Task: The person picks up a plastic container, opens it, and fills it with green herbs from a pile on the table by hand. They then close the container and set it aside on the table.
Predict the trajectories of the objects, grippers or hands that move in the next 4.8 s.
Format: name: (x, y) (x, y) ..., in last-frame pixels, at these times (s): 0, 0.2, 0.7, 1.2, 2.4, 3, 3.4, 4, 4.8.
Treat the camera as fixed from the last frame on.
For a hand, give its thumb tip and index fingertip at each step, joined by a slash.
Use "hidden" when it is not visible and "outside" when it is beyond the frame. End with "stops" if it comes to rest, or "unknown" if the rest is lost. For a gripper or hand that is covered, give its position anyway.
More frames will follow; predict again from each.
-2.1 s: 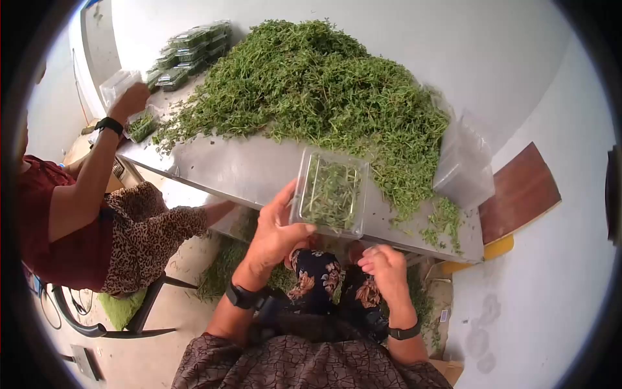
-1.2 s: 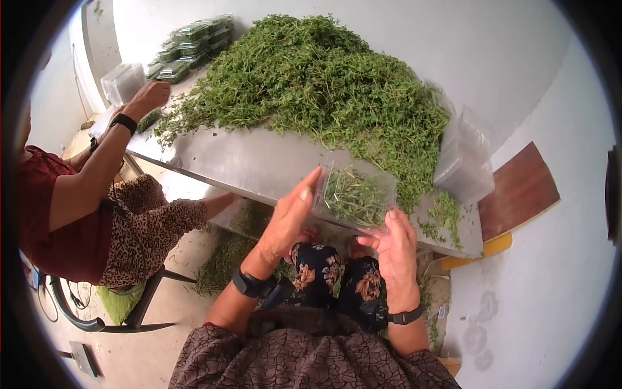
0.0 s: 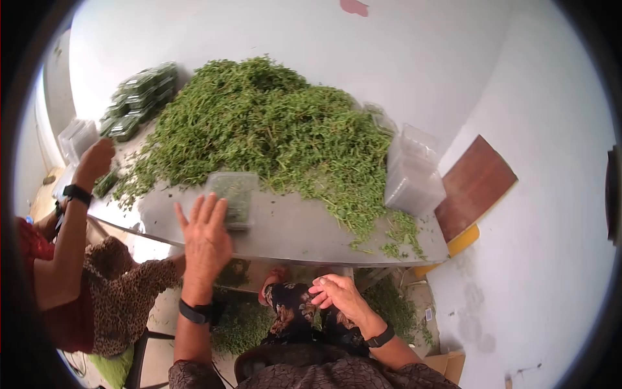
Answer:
clear clamshell container packed with herbs: (232, 199) (216, 190) (208, 186) (195, 183) stops
clear hinged plastic container: hidden hidden hidden hidden (418, 158) (425, 130) (395, 168) (333, 220) (337, 241)
clear hinged plastic container: hidden hidden hidden hidden (418, 160) (425, 132) (395, 169) (332, 221) (335, 241)
left hand: (216, 229)/(221, 200) (198, 216)/(203, 191) (208, 214)/(211, 185) (226, 208)/(221, 191) (270, 224)/(266, 215) (270, 224)/(266, 216) (278, 226)/(273, 216) (326, 248)/(330, 224) (313, 258)/(335, 243)
right hand: (321, 279)/(313, 283) (338, 283)/(330, 286) (380, 269)/(375, 268) (427, 224)/(431, 215) (423, 168)/(421, 166) (470, 119)/(466, 120) (460, 154)/(451, 152) (366, 253)/(366, 246) (340, 278)/(344, 273)

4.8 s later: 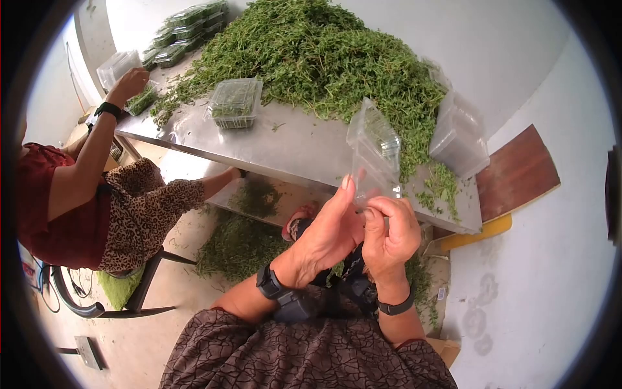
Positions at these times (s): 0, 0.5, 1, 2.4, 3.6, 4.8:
clear hinged plastic container: (374, 163) (374, 157) (373, 154) (393, 170) (502, 237) (471, 233)
clear hinged plastic container: (372, 163) (373, 158) (372, 156) (357, 195) (419, 101) (472, 123)
left hand: (345, 172)/(372, 170) (356, 193)/(357, 172) (359, 205)/(353, 166) (328, 192)/(331, 179) (388, 95)/(380, 85) (386, 163)/(387, 160)
right hand: (370, 206)/(375, 200) (370, 209)/(373, 199) (366, 208)/(371, 202) (414, 204)/(417, 200) (545, 298)/(543, 288) (543, 289)/(542, 274)

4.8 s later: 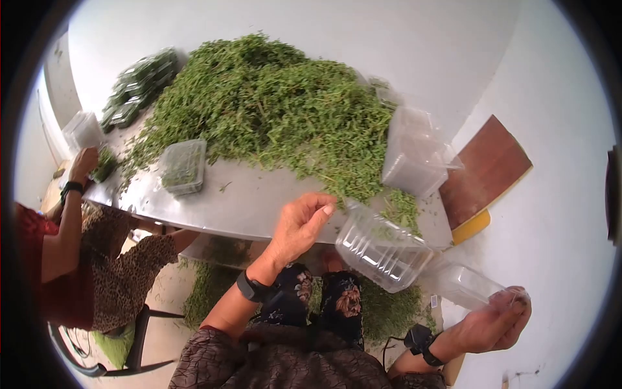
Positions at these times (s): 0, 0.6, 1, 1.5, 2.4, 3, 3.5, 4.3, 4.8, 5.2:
clear hinged plastic container: (428, 265) (284, 169) (283, 180) (276, 191) (259, 181) (258, 182) (255, 182) (256, 179) (260, 168) (260, 168)
small green herb sprig: hidden hidden hidden hidden hidden hidden hidden (332, 179) (334, 194) (321, 202)
left hand: (329, 208)/(333, 203) (231, 212)/(224, 189) (270, 227)/(250, 189) (284, 234)/(248, 201) (229, 217)/(205, 189) (225, 219)/(222, 210) (212, 223)/(224, 218) (231, 235)/(228, 225) (227, 208)/(215, 197) (221, 200)/(217, 192)
right hand: (519, 305)/(516, 289) (327, 212)/(323, 206) (305, 230)/(301, 224) (244, 238)/(235, 227) (294, 202)/(286, 188) (293, 199)/(286, 187) (333, 185)/(335, 187) (336, 179)/(336, 176) (338, 195)/(336, 195) (331, 213)/(327, 213)

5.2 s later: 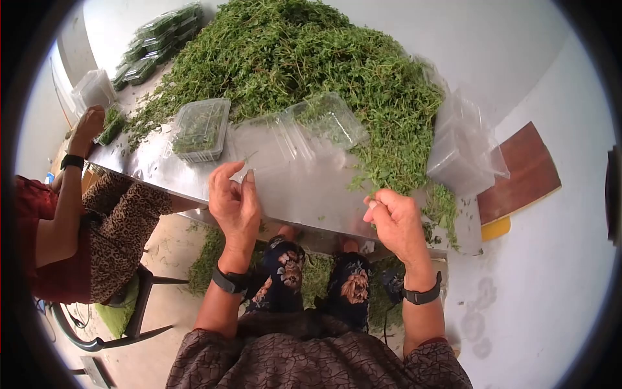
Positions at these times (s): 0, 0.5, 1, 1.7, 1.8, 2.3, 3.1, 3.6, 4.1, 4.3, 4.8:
small green herb sprig: (364, 189) (347, 206) (352, 221) (360, 244) (361, 247) (352, 132) hidden hidden hidden hidden hidden
left hand: (245, 174)/(241, 164) (268, 194)/(263, 176) (336, 252)/(340, 245) (366, 254)/(379, 245) (361, 254)/(374, 236) (303, 277)/(308, 271) (244, 362)/(248, 358) (239, 381)/(242, 365) outside/(238, 375) outside/(239, 374) (229, 386)/(240, 369)
right hand: (375, 204)/(369, 203) (364, 221)/(363, 223) (357, 255)/(360, 258) (360, 256)/(350, 249) (360, 255)/(353, 252) (353, 134)/(354, 136) (359, 347)/(353, 345) (361, 358)/(353, 352) (360, 362)/(350, 355) (361, 360)/(351, 354) (367, 360)/(357, 350)

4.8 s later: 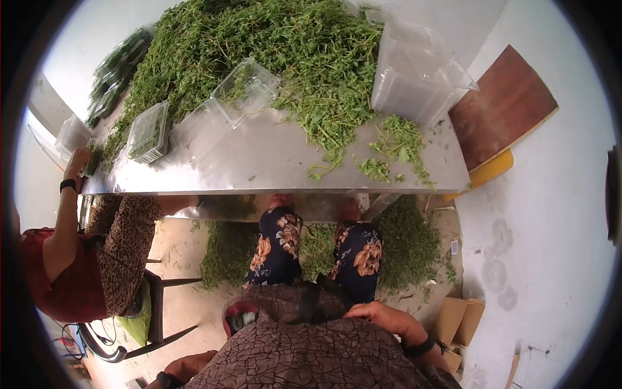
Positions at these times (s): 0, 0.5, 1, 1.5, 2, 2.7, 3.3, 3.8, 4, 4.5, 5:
clear hinged plastic container: (224, 109) (224, 109) (224, 109) (224, 109) (224, 109) (224, 109) (224, 109) (213, 114) (217, 117) (222, 122) (222, 123)
left hand: (212, 364)/(227, 348) (226, 354)/(241, 347) (242, 327)/(260, 318) (279, 316)/(285, 312) (281, 302)/(273, 297) (275, 310)/(268, 306) (219, 169)/(215, 128) (218, 156)/(225, 130) (217, 156)/(222, 144) (215, 159)/(215, 156) (210, 159)/(212, 151)
right hand: (353, 329)/(341, 320) (373, 327)/(367, 318) (367, 347)/(362, 332) (357, 321)/(354, 313) (358, 318)/(357, 314) (365, 324)/(354, 319) (348, 236)/(349, 214) (320, 55)/(317, 24) (313, 43)/(306, 13) (306, 50)/(300, 31) (332, 22)/(320, 17)

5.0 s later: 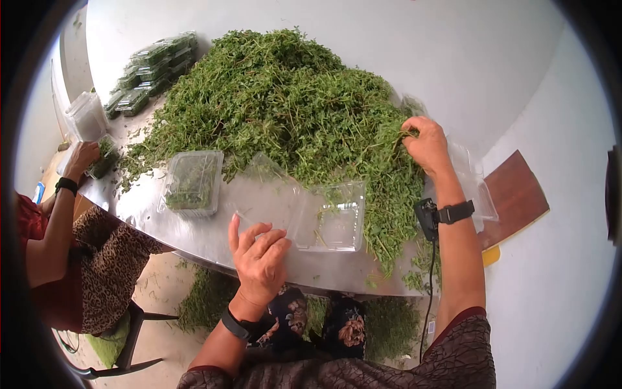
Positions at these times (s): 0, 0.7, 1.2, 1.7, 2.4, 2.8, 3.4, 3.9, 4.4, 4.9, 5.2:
handful of green herbs: hidden hidden (391, 206) (409, 181) (326, 222) stops
handful of green herbs: hidden hidden hidden hidden hidden hidden (390, 217) (405, 203) (353, 212) stops
right hand: (412, 141)/(402, 130) (403, 195)/(401, 173) (399, 206)/(393, 195) (409, 177)/(403, 162) (369, 182)/(382, 159) (385, 180)/(383, 180) (383, 225)/(392, 204) (412, 188)/(413, 186) (373, 213)/(378, 196) (376, 244)/(380, 222) (370, 271)/(365, 254)

